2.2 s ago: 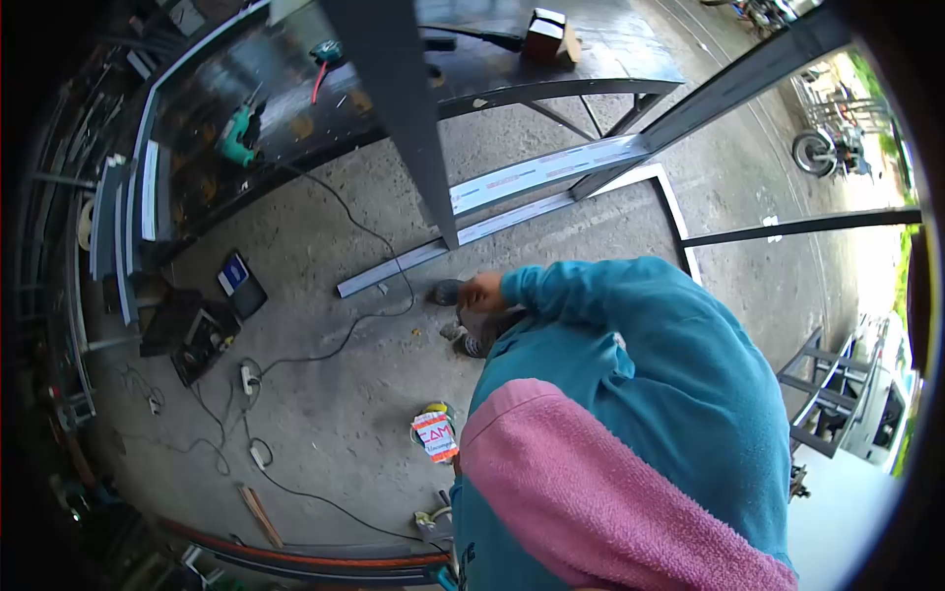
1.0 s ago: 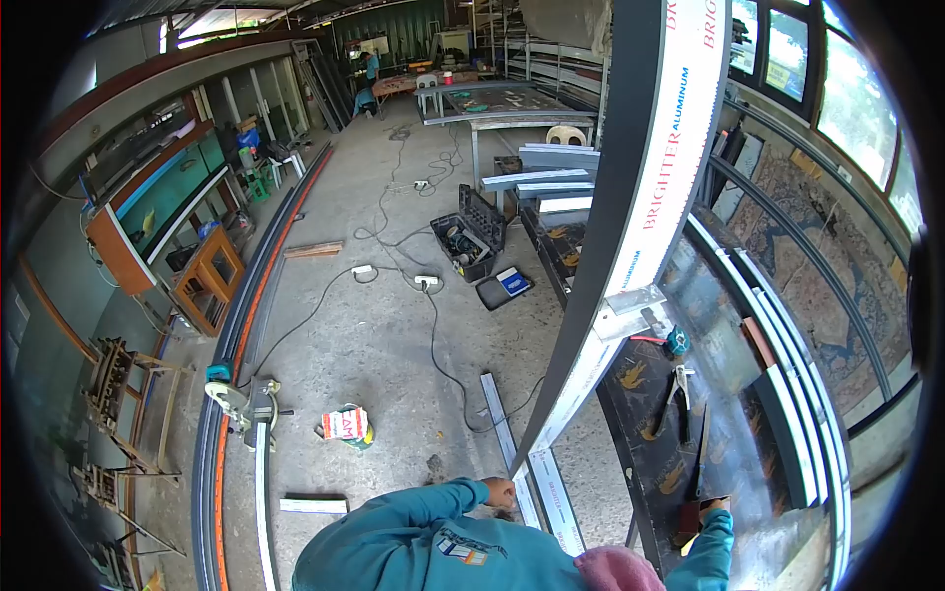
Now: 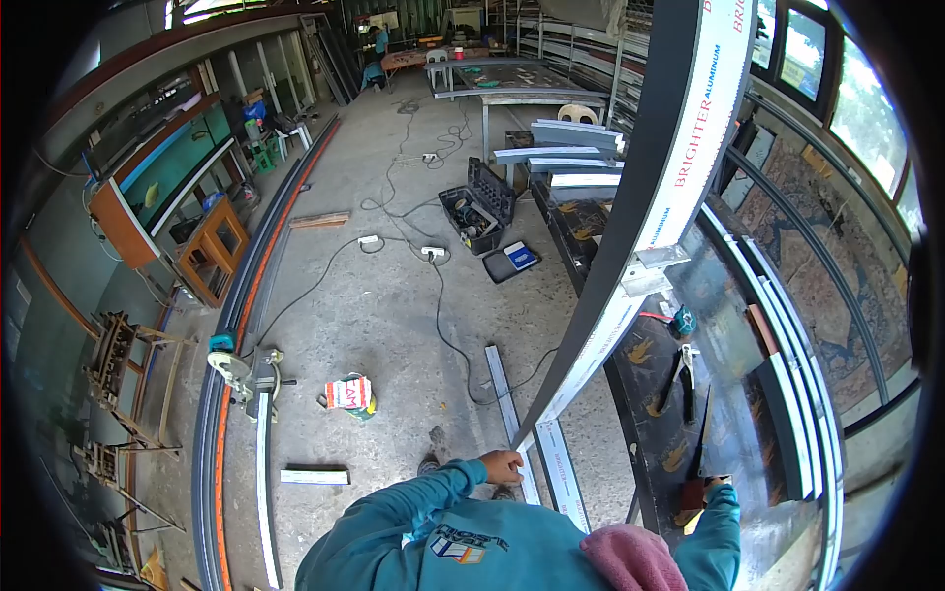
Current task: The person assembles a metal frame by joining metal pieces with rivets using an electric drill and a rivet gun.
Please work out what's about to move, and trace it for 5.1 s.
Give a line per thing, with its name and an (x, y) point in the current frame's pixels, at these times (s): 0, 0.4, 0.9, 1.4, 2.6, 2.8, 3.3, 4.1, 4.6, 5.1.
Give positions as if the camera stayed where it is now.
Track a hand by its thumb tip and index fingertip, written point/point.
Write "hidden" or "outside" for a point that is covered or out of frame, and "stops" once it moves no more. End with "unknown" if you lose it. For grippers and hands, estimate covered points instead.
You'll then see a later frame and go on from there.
hand rivet gun with black handles: (682, 378) (682, 378) (682, 378) (682, 378) (685, 377) (690, 376) (693, 455) (395, 501) (392, 498) (460, 529)
small silver rivet: hidden hidden hidden hidden hidden hidden hidden (433, 465) (433, 467) (498, 504)
left hand: (522, 480)/(520, 466) (521, 482)/(518, 469) (523, 476)/(522, 462) (555, 467)/(558, 452) (516, 457)/(514, 450) (521, 458)/(522, 451) (503, 475)/(507, 467) (426, 456)/(429, 459) (426, 450)/(432, 458) (492, 490)/(495, 494)
right hand: (700, 493)/(708, 482) (705, 484)/(715, 472) (701, 493)/(702, 486) (715, 456)/(724, 455) (663, 404)/(679, 399) (678, 401)/(677, 403) (700, 450)/(711, 447) (443, 511)/(453, 503) (442, 512)/(453, 503) (492, 543)/(509, 525)

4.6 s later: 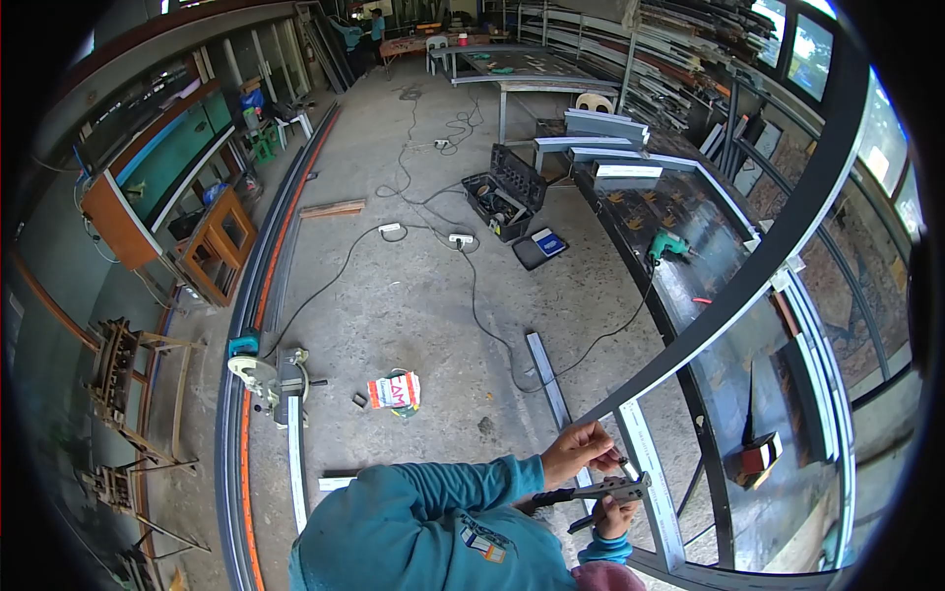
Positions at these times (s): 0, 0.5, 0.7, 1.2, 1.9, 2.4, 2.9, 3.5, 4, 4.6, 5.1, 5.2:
hand rivet gun with black handles: (598, 495) (638, 508) (663, 511) (695, 527) (674, 546) outside outside (671, 582) stops
small silver rivet: (616, 455) (672, 473) (687, 483) (714, 501) (684, 520) hidden hidden hidden hidden hidden hidden hidden
left hand: (607, 441)/(610, 447) (668, 462)/(667, 466) (690, 473)/(690, 473) (717, 487)/(714, 493) (691, 512)/(687, 516) (667, 569)/(692, 554) (673, 572)/(691, 560) (672, 571)/(690, 558) (674, 565)/(690, 558) (671, 564)/(690, 557) outside/(614, 588) outside
right hand: (612, 498)/(613, 487) (646, 516)/(653, 497) (667, 513)/(669, 492) (679, 534)/(683, 522) (652, 563)/(661, 556) outside (650, 590)/outside (669, 576)/(671, 584) (665, 577)/(674, 582) (663, 579)/(672, 583) (673, 568)/(662, 582) (667, 572)/(658, 585)

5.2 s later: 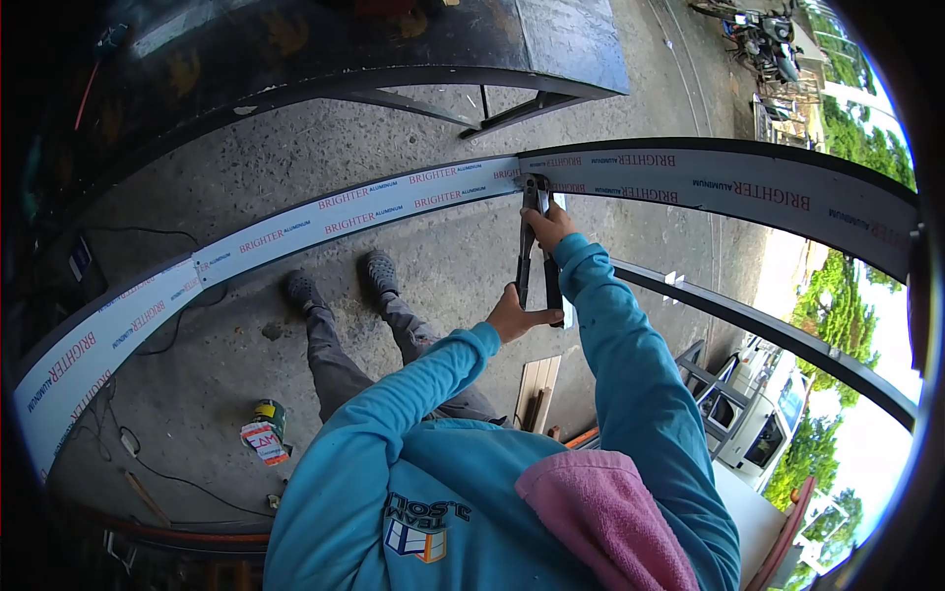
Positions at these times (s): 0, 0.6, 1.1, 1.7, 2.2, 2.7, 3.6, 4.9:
hand rivet gun with black handles: (536, 244) (541, 235) (526, 226) (520, 352) (518, 318) (503, 308) (271, 472) (75, 414)
left hand: (558, 318)/(516, 290) (519, 279)/(525, 292) (544, 312)/(523, 295) outside outside outside outside/(225, 587) (98, 519)/(97, 504)
right hand: (522, 214)/(537, 222) (549, 204)/(540, 221) (517, 241)/(523, 232) (542, 373)/(543, 367) (523, 349)/(523, 348) (518, 347)/(517, 343) (281, 558)/(252, 529) (72, 445)/(72, 424)

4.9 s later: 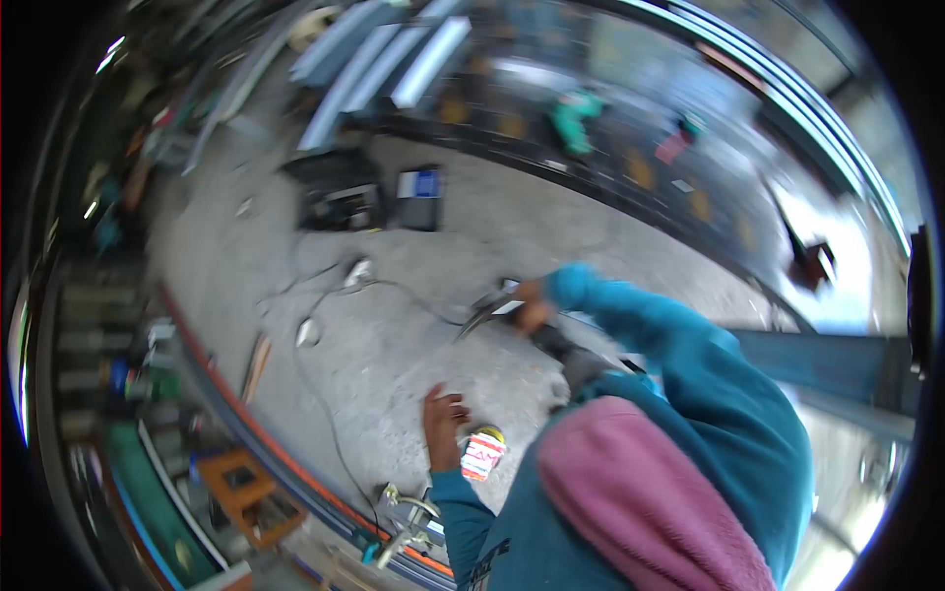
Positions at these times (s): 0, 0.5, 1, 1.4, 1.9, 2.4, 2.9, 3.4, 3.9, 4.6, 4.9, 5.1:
hand rivet gun with black handles: (495, 309) (678, 146) (692, 163) stops
green corded electric drill: (573, 117) (573, 117) (568, 104) (534, 215) (680, 515) (824, 439) (828, 411) (827, 406) stops
left hand: (445, 400)/(444, 386) (483, 428)/(478, 434) (494, 471)/(491, 477) (517, 477)/(499, 475) (643, 494)/(636, 483) (757, 403)/(761, 386) (751, 375)/(746, 344) stops
right hand: (527, 334)/(522, 319) (673, 147)/(696, 129) (551, 122)/(593, 102) (516, 210)/(513, 203) (706, 537)/(689, 500) (826, 442)/(827, 429) (832, 403)/(830, 401) (830, 397)/(828, 396) stops

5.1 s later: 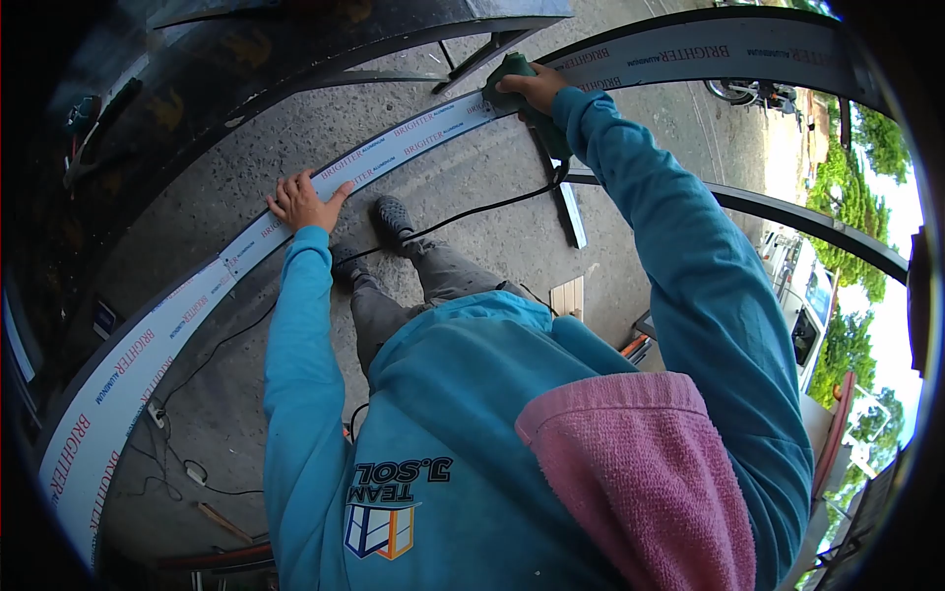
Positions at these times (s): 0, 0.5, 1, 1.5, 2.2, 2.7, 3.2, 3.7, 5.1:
hand rivet gun with black handles: (100, 136) (100, 136) (100, 136) (100, 136) (100, 136) (100, 136) (83, 145) hidden (511, 150)
green corded electric drill: (520, 92) (513, 98) (533, 119) (267, 410) (36, 297) (38, 253) stops
left hand: (348, 188)/(306, 172) (350, 189)/(306, 173) (345, 187)/(299, 170) (287, 421)/(283, 424) (377, 438)/(386, 440) (315, 459)/(327, 457) (314, 452)/(329, 448) (324, 450)/(334, 447) (517, 203)/(494, 196)
right hand: (497, 85)/(508, 82) (494, 99)/(506, 88) (529, 114)/(519, 103) (268, 440)/(251, 420) (45, 323)/(25, 302) unknown

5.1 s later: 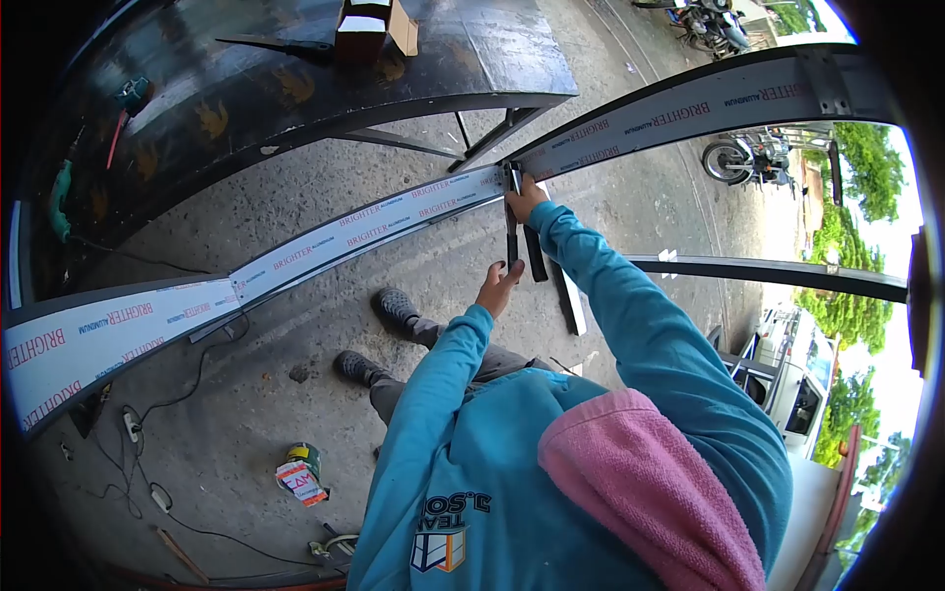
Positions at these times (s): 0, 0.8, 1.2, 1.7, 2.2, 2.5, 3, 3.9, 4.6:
hand rivet gun with black handles: (518, 219) (513, 228) (515, 226) (521, 239) (518, 225) (500, 316) (334, 264) hidden (82, 160)
left hand: (522, 265)/(500, 264) (534, 270)/(518, 265) (515, 249)/(515, 256) (559, 260)/(530, 269) (521, 272)/(496, 275) (366, 412)/(356, 420) (373, 477)/(378, 481) (327, 466)/(335, 462) (278, 529)/(285, 529)
right hand: (507, 193)/(524, 178) (497, 202)/(505, 209) (510, 203)/(513, 192) (499, 198)/(506, 214) (503, 216)/(504, 212) (513, 310)/(511, 305) (392, 273)/(366, 271) (260, 381)/(269, 370) (224, 417)/(226, 405)

